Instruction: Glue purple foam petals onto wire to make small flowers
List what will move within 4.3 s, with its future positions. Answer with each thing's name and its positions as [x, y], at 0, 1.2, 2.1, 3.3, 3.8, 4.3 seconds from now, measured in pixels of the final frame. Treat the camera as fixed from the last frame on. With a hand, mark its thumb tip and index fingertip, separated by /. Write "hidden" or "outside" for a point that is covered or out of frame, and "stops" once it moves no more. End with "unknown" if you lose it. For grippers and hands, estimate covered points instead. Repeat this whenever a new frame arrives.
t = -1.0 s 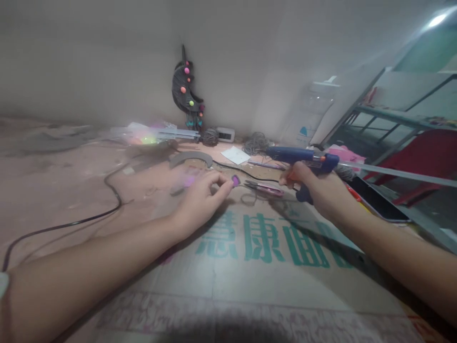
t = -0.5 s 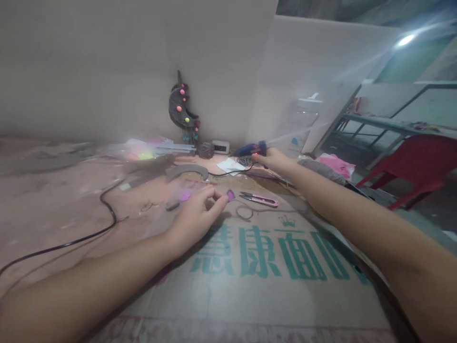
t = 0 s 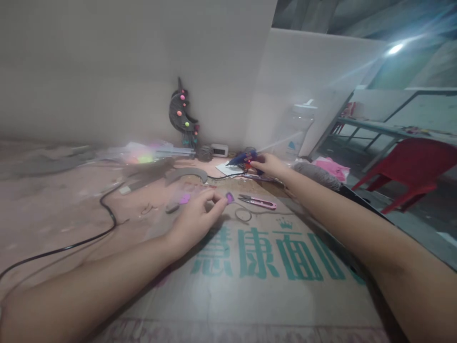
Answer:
purple foam petal piece: [230, 198] [234, 205] [236, 210] [239, 210] [237, 214] [236, 215]
strand of grey yarn: [246, 214] [242, 214] [245, 225] [247, 226] stops
left hand: [227, 199]/[222, 210] [230, 208]/[226, 218] [238, 218]/[242, 200] [235, 213]/[236, 206] [231, 216]/[227, 219] [229, 214]/[229, 220]
right hand: [251, 163]/[252, 163] [242, 207]/[242, 209] [239, 210]/[243, 218] [241, 208]/[243, 215] [239, 214]/[239, 219] [239, 213]/[240, 219]

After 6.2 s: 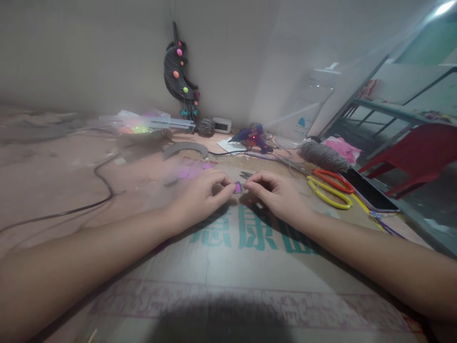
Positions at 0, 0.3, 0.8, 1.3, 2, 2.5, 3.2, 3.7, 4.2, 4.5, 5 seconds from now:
strand of grey yarn: [247, 202] [246, 198] [245, 191] [243, 184] [242, 188] [247, 187] [247, 190] [247, 205] [248, 202] stops
right hand: [245, 185]/[247, 191] [249, 179]/[243, 184] [249, 175]/[244, 175] [247, 179]/[241, 180] [240, 189]/[237, 185] [258, 175]/[251, 171] [255, 177]/[250, 178] [241, 186]/[241, 194] [242, 185]/[244, 192] [243, 184]/[245, 193] [241, 185]/[240, 188]

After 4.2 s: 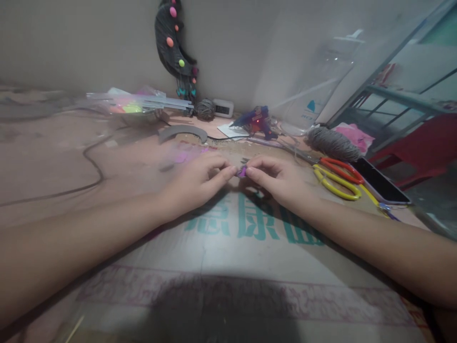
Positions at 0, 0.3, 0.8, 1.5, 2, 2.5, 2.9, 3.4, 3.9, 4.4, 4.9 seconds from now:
purple foam petal piece: [242, 171] [242, 173] [241, 169] [238, 166] [236, 162] [233, 161] [235, 160] [232, 155] [238, 163] [240, 168] [240, 169]
pink thread snips: [245, 160] [245, 160] [245, 160] [245, 160] [245, 160] [260, 165] [256, 160] [262, 163] [254, 172] stops
strand of grey yarn: [249, 190] [249, 190] [250, 187] [247, 182] [243, 179] [251, 174] [250, 175] [246, 182] [247, 184] [250, 186] [239, 203]
left hand: [236, 170]/[234, 182] [237, 177]/[234, 182] [236, 174]/[231, 181] [235, 167]/[229, 177] [233, 164]/[227, 174] [232, 160]/[225, 171] [232, 160]/[229, 169] [226, 155]/[227, 162] [234, 164]/[232, 174] [237, 168]/[231, 179] [237, 168]/[233, 178]
right hand: [244, 171]/[246, 179] [245, 169]/[246, 180] [242, 171]/[241, 175] [243, 172]/[244, 176] [243, 179]/[242, 178] [266, 158]/[263, 154] [266, 158]/[255, 154] [261, 168]/[252, 153] [253, 179]/[246, 163] [254, 182]/[247, 167] [254, 183]/[247, 171]

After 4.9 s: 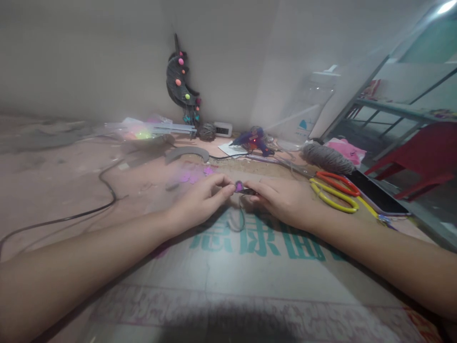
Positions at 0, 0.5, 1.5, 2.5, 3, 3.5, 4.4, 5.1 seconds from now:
purple foam petal piece: [239, 187] [236, 182] [243, 195] [240, 195] [241, 192] [242, 197] [242, 195] [235, 183]
pink thread snips: [251, 191] [248, 177] stops
strand of grey yarn: [236, 218] [236, 218] [236, 218] [236, 218] [236, 218] [236, 218] [236, 218] [234, 242]
left hand: [236, 186]/[233, 195] [234, 183]/[232, 191] [239, 194]/[237, 200] [240, 198]/[234, 201] [237, 193]/[235, 199] [238, 194]/[233, 205] [239, 194]/[237, 204] [233, 183]/[230, 192]
right hand: [253, 199]/[245, 188] [255, 180]/[248, 167] [243, 194]/[247, 202] [242, 196]/[247, 202] [244, 196]/[247, 198] [247, 202]/[250, 206] [245, 192]/[246, 199] [242, 239]/[240, 237]

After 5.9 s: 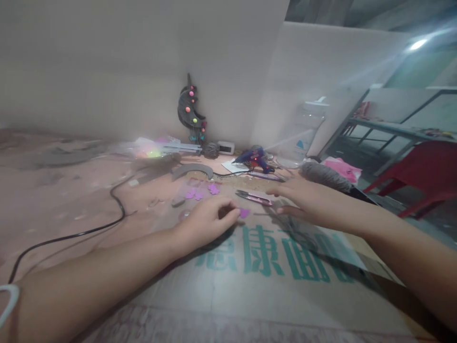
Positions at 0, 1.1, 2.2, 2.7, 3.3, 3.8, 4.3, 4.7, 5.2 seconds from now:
blue hot glue gun: [252, 156] [250, 155] [280, 200] [277, 202] stops
purple foam petal piece: [243, 213] [239, 204] [233, 193] stops
left hand: [240, 210]/[237, 219] [236, 203]/[232, 212] [228, 193]/[224, 203] stops
right hand: [277, 211]/[267, 198] [253, 166]/[256, 165] [271, 208]/[268, 208] [270, 208]/[274, 213] [269, 210]/[268, 211] [268, 210]/[273, 214] [267, 210]/[268, 211] stops

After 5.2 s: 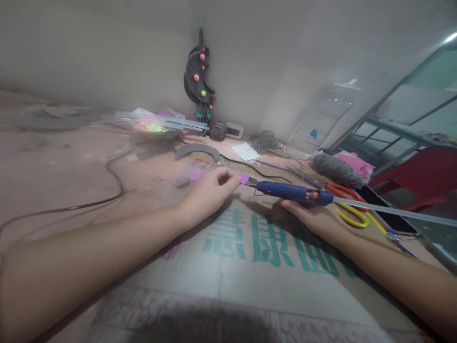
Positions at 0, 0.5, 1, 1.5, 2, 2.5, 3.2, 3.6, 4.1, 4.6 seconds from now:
blue hot glue gun: [294, 193] [295, 193] [296, 191] [295, 191] [296, 191] [296, 190] [296, 189] [316, 162] [263, 137] [262, 142]
right hand: [281, 199]/[280, 202] [282, 197]/[281, 200] [281, 197]/[280, 200] [282, 196]/[280, 197] [283, 196]/[283, 203] [283, 196]/[281, 199] [282, 194]/[278, 192] [307, 167]/[300, 188] [260, 144]/[263, 146] [277, 144]/[279, 143]

